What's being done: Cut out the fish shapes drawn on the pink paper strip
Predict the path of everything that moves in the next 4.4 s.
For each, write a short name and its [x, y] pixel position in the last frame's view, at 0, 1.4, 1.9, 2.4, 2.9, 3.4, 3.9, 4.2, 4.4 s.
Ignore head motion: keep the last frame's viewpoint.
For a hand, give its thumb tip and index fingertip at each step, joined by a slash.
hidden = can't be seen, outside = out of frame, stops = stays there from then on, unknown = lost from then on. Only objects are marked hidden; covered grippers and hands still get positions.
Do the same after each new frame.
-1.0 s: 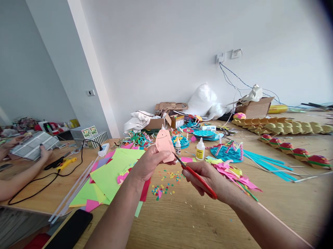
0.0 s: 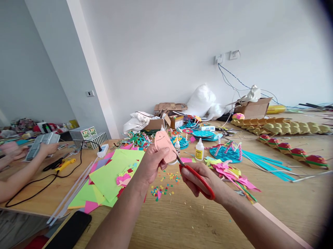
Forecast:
pink paper fish cutout: [165, 147] [169, 149] [170, 148] [169, 148] [170, 149] [170, 151] [170, 153] [169, 155] [174, 154]
left hand: [172, 148]/[169, 155] [176, 150]/[173, 159] [175, 149]/[174, 156] [175, 149]/[173, 158] [176, 150]/[172, 159] [173, 149]/[172, 155] [172, 147]/[172, 153] [168, 145]/[166, 147] [172, 147]/[168, 148]
right hand: [179, 168]/[189, 184] [180, 166]/[186, 183] [180, 165]/[186, 182] [179, 165]/[187, 183] [180, 164]/[186, 180] stops

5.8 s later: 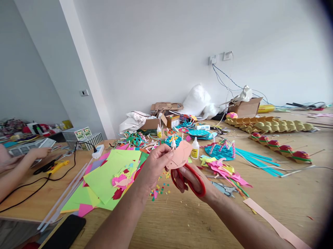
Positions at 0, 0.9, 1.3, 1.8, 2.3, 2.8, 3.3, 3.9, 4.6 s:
pink paper fish cutout: [178, 156] [176, 156] [176, 155] [175, 157] [173, 163] [179, 173] [176, 164] [177, 164] [174, 162]
red-handled scissors: [184, 173] [184, 173] [184, 172] [185, 173] [186, 176] [199, 149] [197, 155] [203, 152] [196, 154]
left hand: [176, 153]/[172, 159] [173, 152]/[169, 159] [173, 152]/[171, 160] [171, 153]/[168, 159] [170, 157]/[165, 163] [176, 164]/[167, 171] [175, 157]/[174, 162] [179, 158]/[178, 162] [182, 158]/[184, 158]
right hand: [176, 165]/[176, 180] [177, 164]/[177, 181] [177, 164]/[179, 183] [176, 165]/[182, 185] [178, 169]/[186, 186] [189, 155]/[191, 161] [183, 163]/[189, 161] [186, 157]/[191, 154] [181, 159]/[187, 158]

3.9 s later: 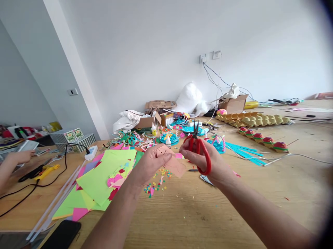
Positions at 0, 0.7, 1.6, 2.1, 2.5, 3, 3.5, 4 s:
red-handled scissors: [196, 147] [190, 149] [203, 182] [202, 182] stops
left hand: [173, 154]/[173, 158] [176, 154]/[178, 154] [172, 161]/[174, 160] stops
right hand: [180, 152]/[184, 150] [175, 154]/[181, 154] [186, 183]/[204, 195] [184, 184]/[203, 195] [184, 183]/[200, 194] [184, 183]/[204, 193] [184, 183]/[204, 195] [184, 182]/[200, 195]

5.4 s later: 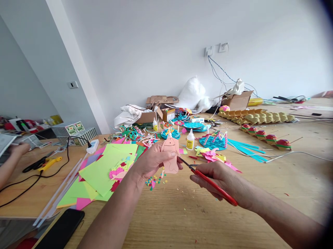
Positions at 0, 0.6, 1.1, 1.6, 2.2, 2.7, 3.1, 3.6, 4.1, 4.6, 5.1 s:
pink paper fish cutout: [170, 156] [169, 151] [176, 152] [177, 154] [176, 150] [177, 151] [177, 150] [177, 151] [174, 150] [178, 152] [172, 151]
red-handled scissors: [202, 176] [205, 162] [202, 146] [201, 146] [200, 145] [198, 146] [199, 146] [201, 144] [200, 152] [202, 147] [194, 149]
left hand: [178, 155]/[179, 154] [176, 148]/[176, 149] [184, 149]/[185, 150] [186, 151]/[184, 151] [181, 145]/[179, 148] [182, 145]/[183, 148] [182, 145]/[183, 147] [187, 149]/[189, 150] [183, 148]/[182, 149] [186, 151]/[185, 146] [180, 144]/[175, 147]
right hand: [188, 177]/[207, 188] [192, 167]/[200, 173] [185, 154]/[189, 147] [185, 154]/[190, 147] [183, 150]/[189, 145] [184, 150]/[188, 145] [185, 150]/[189, 146] [183, 152]/[192, 146] [187, 159]/[195, 157] [185, 153]/[191, 150] [182, 152]/[188, 154]

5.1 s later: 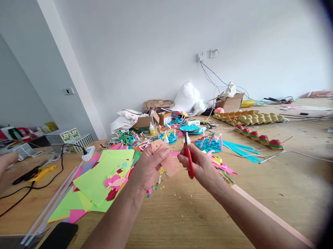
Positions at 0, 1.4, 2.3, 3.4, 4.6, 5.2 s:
red-handled scissors: [188, 154] [184, 174] stops
right hand: [176, 157]/[182, 159] [170, 167]/[177, 181] [172, 169]/[179, 181] [171, 170]/[181, 184] [171, 169]/[183, 182] [170, 171]/[184, 183]

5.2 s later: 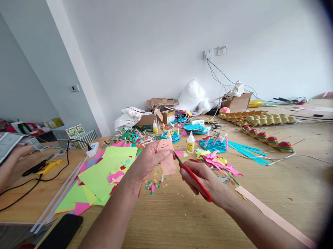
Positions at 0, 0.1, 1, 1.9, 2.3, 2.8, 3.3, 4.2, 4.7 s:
pink paper fish cutout: [166, 156] [166, 156] [164, 157] [170, 157] [172, 158] [174, 158] [174, 158] [176, 162] [176, 163]
left hand: [174, 151]/[175, 152] [174, 152]/[174, 152] [171, 153]/[171, 154] [175, 151]/[173, 152] [177, 150]/[176, 153] [179, 150]/[178, 154] [178, 151]/[178, 153] [179, 150]/[180, 156] [179, 151]/[178, 157]
right hand: [175, 169]/[189, 181] [175, 169]/[190, 181] [176, 170]/[190, 182] [176, 168]/[187, 181] [177, 167]/[185, 180] [178, 165]/[184, 179] stops

